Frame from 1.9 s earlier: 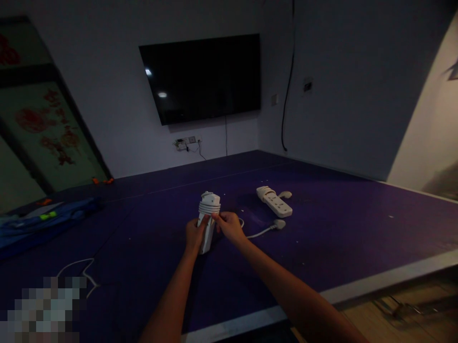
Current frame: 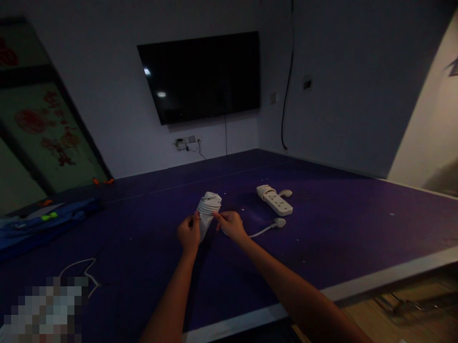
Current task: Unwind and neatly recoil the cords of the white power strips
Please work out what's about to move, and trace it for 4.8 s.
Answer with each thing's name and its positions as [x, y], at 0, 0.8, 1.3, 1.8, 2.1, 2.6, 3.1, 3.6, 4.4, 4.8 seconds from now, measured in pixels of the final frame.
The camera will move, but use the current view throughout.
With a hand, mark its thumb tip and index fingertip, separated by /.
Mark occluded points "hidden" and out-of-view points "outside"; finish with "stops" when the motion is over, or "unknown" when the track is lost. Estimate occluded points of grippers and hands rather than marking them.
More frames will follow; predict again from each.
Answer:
white power strip with blue sockets: [205, 216] [205, 216] [204, 218] [206, 216] [199, 216] [199, 216] [195, 210] [200, 212] [212, 210] [215, 207]
left hand: [196, 213]/[199, 221] [194, 212]/[198, 225] [194, 211]/[194, 228] [203, 212]/[200, 224] [193, 210]/[195, 226] [193, 211]/[195, 225] [200, 214]/[188, 221] [203, 217]/[191, 222] [213, 223]/[205, 219] [215, 222]/[208, 211]
right hand: [213, 211]/[218, 229] [212, 212]/[217, 230] [211, 214]/[217, 231] [213, 212]/[218, 228] [215, 210]/[214, 224] [219, 211]/[215, 222] [213, 227]/[207, 232] [207, 226]/[206, 232] [213, 215]/[216, 227] [218, 212]/[218, 225]

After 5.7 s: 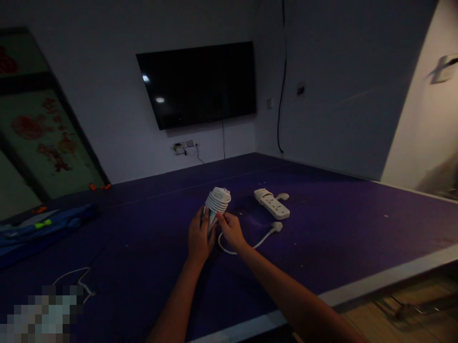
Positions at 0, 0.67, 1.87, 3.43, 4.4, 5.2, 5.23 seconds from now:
white power strip with blue sockets: [214, 209] [208, 207] [196, 213] [200, 211] [196, 213] [200, 216] [201, 216]
left hand: [214, 226]/[207, 207] [210, 225]/[202, 208] [197, 223]/[197, 208] [194, 219]/[195, 212] [192, 216]/[198, 219] [193, 218]/[204, 219] [194, 218]/[205, 220]
right hand: [217, 213]/[216, 223] [213, 214]/[215, 218] [215, 222]/[212, 223] [212, 218]/[214, 220] [208, 228]/[210, 222] [214, 219]/[213, 220] [214, 219]/[213, 220]

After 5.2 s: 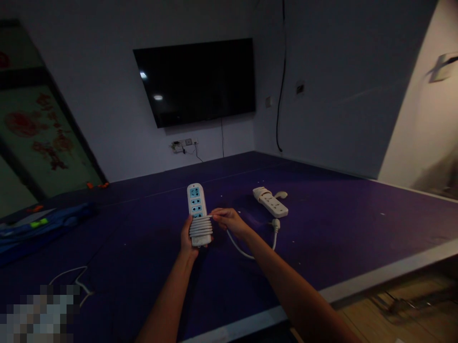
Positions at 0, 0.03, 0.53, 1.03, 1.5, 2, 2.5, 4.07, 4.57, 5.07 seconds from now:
white power strip with blue sockets: [199, 214] [199, 214] [201, 218] [205, 217] [208, 213] [204, 215] [201, 215] [209, 218] [207, 218] [205, 218]
left hand: [192, 217]/[203, 218] [193, 217]/[204, 219] [194, 221]/[211, 225] [190, 215]/[209, 220] [204, 218]/[205, 221] [198, 216]/[202, 222] [193, 217]/[202, 217] unknown
right hand: [213, 218]/[211, 219] [213, 218]/[211, 219] [213, 226]/[203, 212] [212, 224]/[206, 212] [209, 219]/[208, 208] [204, 224]/[204, 206] [209, 224]/[204, 206] [211, 222]/[208, 214] [210, 223]/[205, 216] [210, 221]/[205, 212]

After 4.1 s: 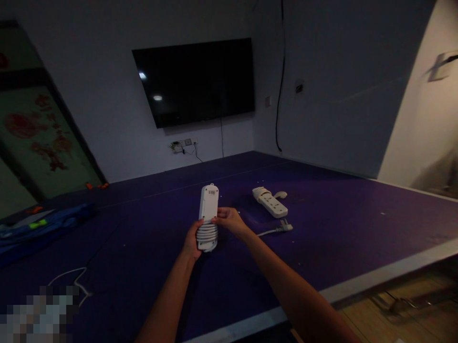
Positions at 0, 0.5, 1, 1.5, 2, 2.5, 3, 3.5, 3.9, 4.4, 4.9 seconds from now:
right hand: [211, 222]/[208, 214] [209, 223]/[204, 216] [209, 221]/[204, 212] [212, 222]/[204, 217] [212, 225]/[206, 217] [215, 225]/[207, 212] [212, 225]/[205, 215] [207, 222]/[206, 207] [209, 222]/[207, 205] [211, 227]/[204, 215] [211, 225]/[205, 214]

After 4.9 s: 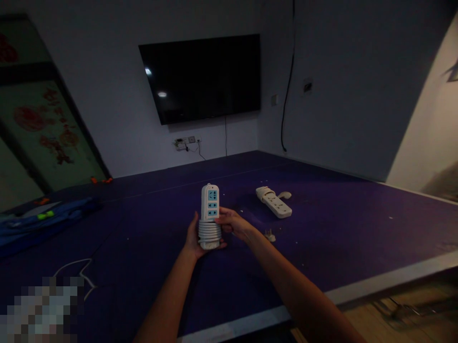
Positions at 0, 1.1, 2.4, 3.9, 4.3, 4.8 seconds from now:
left hand: [198, 213]/[218, 219] [200, 215]/[205, 217] [198, 214]/[218, 224] [204, 217]/[217, 222] [208, 215]/[209, 214] [206, 215]/[208, 218]

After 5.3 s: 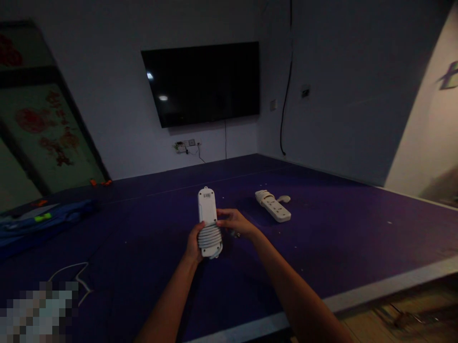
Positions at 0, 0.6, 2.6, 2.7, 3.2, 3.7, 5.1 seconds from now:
white power strip with blue sockets: [209, 223] [208, 224] [192, 223] [190, 223] [212, 232] [211, 227] [252, 212]
right hand: [216, 225]/[210, 212] [216, 225]/[208, 214] [203, 229]/[202, 222] [202, 231]/[199, 219] [216, 221]/[202, 217] [208, 245]/[207, 206] [250, 220]/[254, 196]

